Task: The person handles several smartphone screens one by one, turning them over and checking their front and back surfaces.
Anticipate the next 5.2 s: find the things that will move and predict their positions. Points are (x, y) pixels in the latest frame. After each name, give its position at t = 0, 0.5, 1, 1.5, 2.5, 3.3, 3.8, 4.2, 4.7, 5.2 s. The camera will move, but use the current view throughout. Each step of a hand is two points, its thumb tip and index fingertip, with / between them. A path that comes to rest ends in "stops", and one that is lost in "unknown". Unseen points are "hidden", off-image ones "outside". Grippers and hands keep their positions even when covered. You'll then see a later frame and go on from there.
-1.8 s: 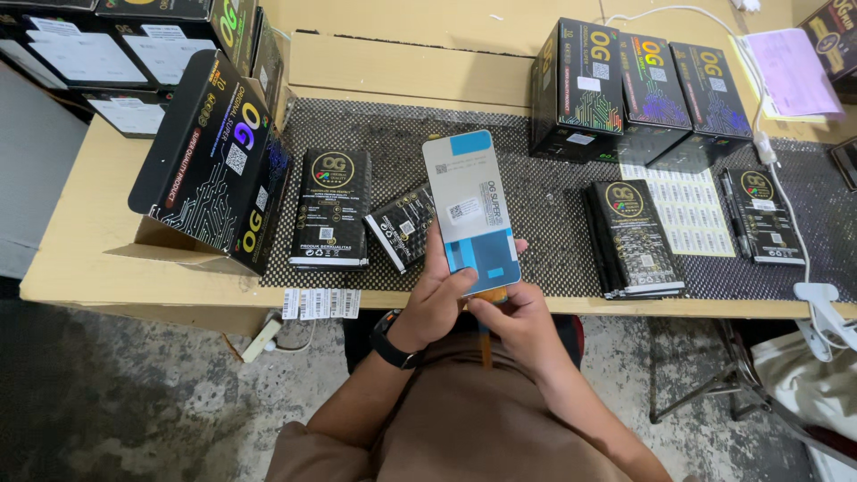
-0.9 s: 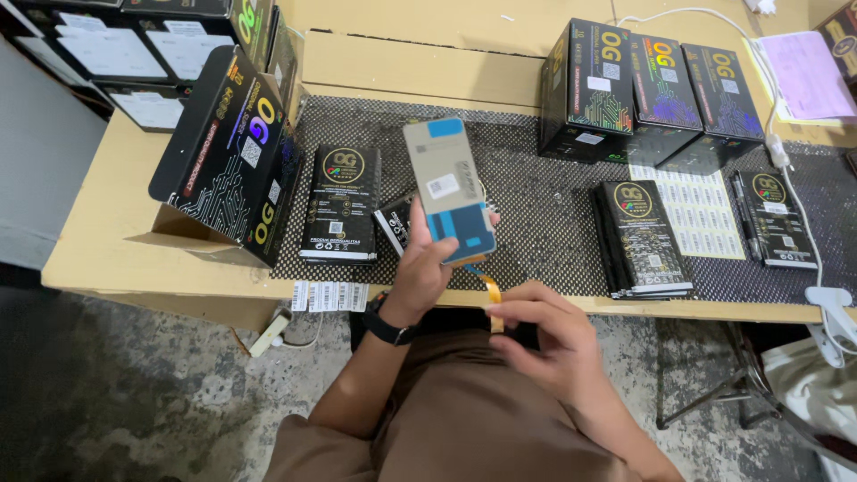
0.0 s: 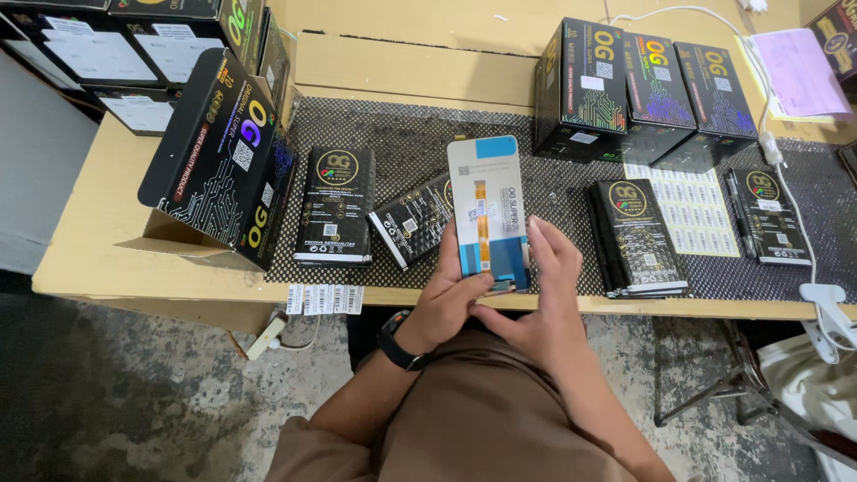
smartphone screen with orange flex cable: (487, 214) (504, 225) (535, 283) (543, 303) (554, 240) (496, 306) (491, 287) (552, 258) (532, 215) (545, 209)
left hand: (491, 283)/(471, 213) (505, 297)/(501, 221) (513, 348)/(544, 275) (521, 366)/(556, 291) (538, 323)/(565, 286) (508, 327)/(519, 321) (490, 286)/(491, 252) (500, 298)/(524, 299) (477, 265)/(484, 260) (501, 270)/(506, 269)
right hand: (477, 310)/(538, 235) (513, 324)/(521, 296) (544, 308)/(539, 265) (566, 290)/(554, 204) (554, 237)/(548, 190) (500, 314)/(484, 234) (498, 285)/(502, 222) (554, 254)/(560, 217) (614, 232)/(609, 216) (591, 193)/(589, 192)

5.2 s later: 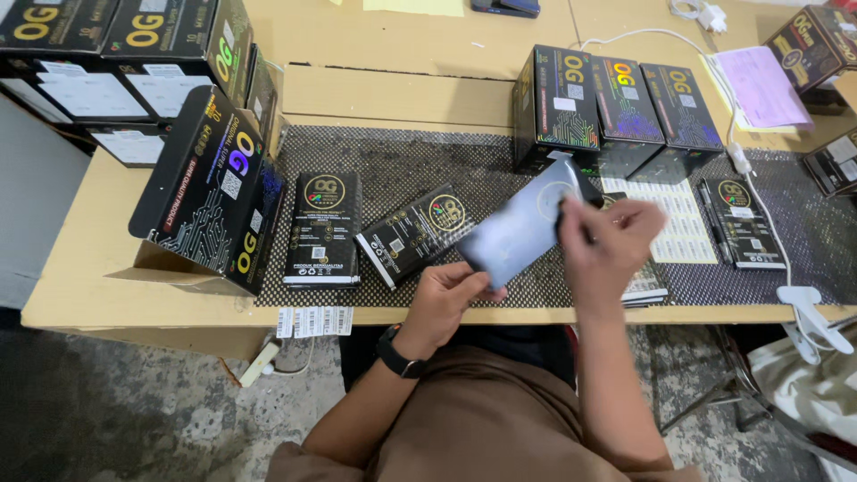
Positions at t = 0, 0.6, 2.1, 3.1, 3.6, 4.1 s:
smartphone screen with orange flex cable: (528, 225) (501, 207) (512, 265) (521, 298) (525, 295) (527, 319)
printed clear protective film: (525, 225) (499, 312) (514, 266) (520, 294) (524, 285) (534, 288)
left hand: (490, 286)/(494, 284) (449, 273)/(442, 283) (444, 290)/(451, 263) (454, 273)/(463, 298) (455, 282)/(471, 286) (462, 297)/(479, 306)
right hand: (570, 208)/(567, 208) (586, 347)/(580, 343) (608, 300)/(601, 294) (611, 312)/(607, 308) (614, 278)/(611, 288) (624, 273)/(622, 280)

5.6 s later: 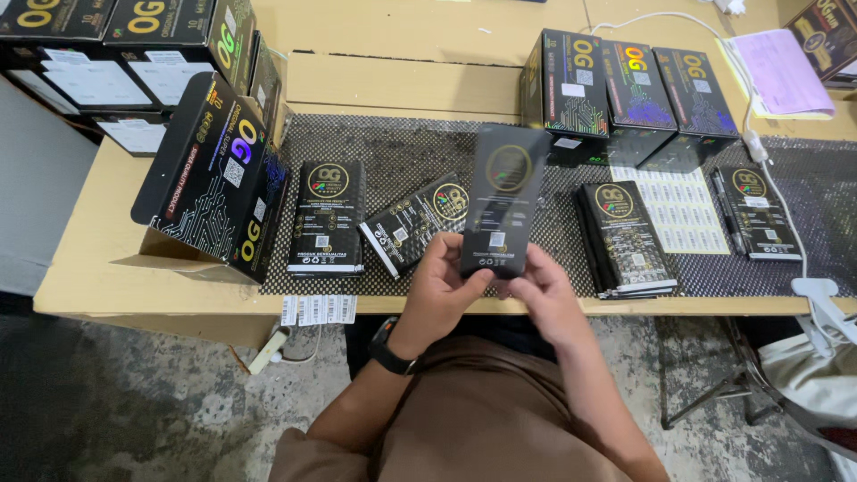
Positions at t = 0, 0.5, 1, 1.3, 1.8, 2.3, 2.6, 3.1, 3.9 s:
smartphone screen with orange flex cable: (502, 204) (507, 203) (523, 213) (527, 219) (515, 210) (513, 206) (510, 203) (519, 201) (532, 209)
printed clear protective film: (503, 199) (507, 201) (523, 213) (527, 219) (515, 210) (513, 206) (510, 203) (519, 201) (532, 209)
left hand: (487, 276)/(475, 257) (499, 278)/(484, 256) (510, 286)/(497, 264) (514, 289)/(502, 267) (503, 280)/(495, 259) (487, 268)/(493, 244) (488, 265)/(495, 239) (491, 264)/(501, 235) (501, 273)/(512, 242)
right hand: (510, 287)/(505, 255) (501, 290)/(508, 267) (518, 271)/(517, 263) (530, 265)/(522, 267) (530, 270)/(529, 236) (506, 288)/(534, 228) (499, 277)/(538, 219) (527, 255)/(528, 218) (554, 231)/(526, 210)

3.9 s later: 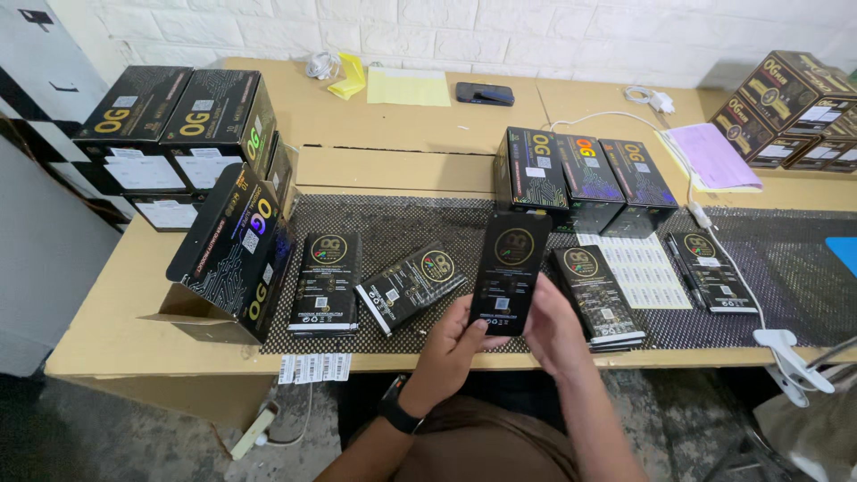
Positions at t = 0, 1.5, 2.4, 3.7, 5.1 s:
smartphone screen with orange flex cable: (510, 273) (402, 249) (246, 263) (494, 317) (544, 318)
printed clear protective film: (510, 273) hidden hidden hidden (544, 318)
small white barcode sticker: hidden hidden (374, 344) (493, 300) hidden
left hand: (487, 329)/(495, 302) (404, 309)/(413, 272) (285, 342)/(262, 273) (487, 377)/(501, 336) (501, 343)/(532, 302)
right hand: (531, 292)/(506, 275) (462, 356)/(454, 323) (411, 372)/(384, 363) (487, 305)/(557, 233) (509, 372)/(515, 376)

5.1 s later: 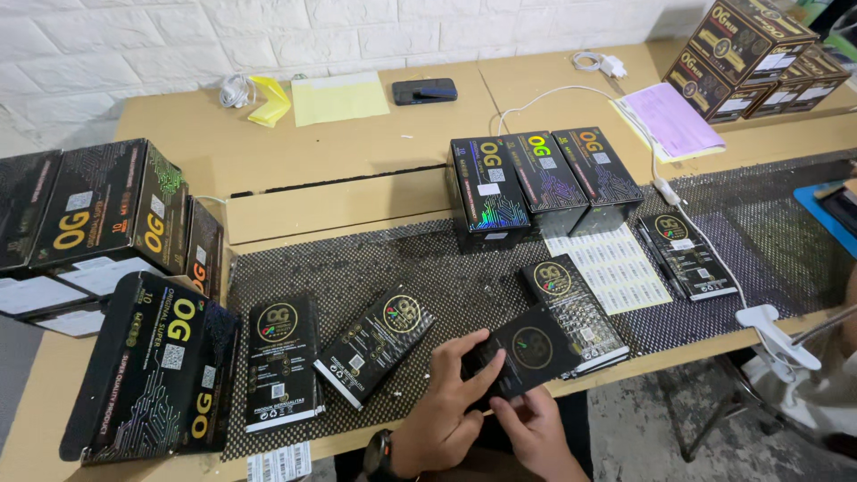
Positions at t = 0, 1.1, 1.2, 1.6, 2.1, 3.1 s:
smartphone screen with orange flex cable: (522, 355) (581, 331) (583, 327) (571, 323) (526, 334) hidden
black OG packaging sleeve: (375, 345) (429, 347) (443, 349) (467, 346) (476, 337) (433, 396)
printed clear protective film: (522, 355) (581, 331) (583, 327) (571, 323) (526, 334) hidden
left hand: (478, 413)/(504, 361) (472, 377)/(454, 312) (488, 385)/(470, 318) (511, 383)/(501, 324) (516, 369)/(494, 315) (470, 420)/(401, 363)
right hand: (498, 408)/(504, 409) (577, 376)/(575, 362) (578, 372)/(576, 360) (546, 380)/(550, 352) (534, 377)/(525, 328) (454, 466)/(450, 387)

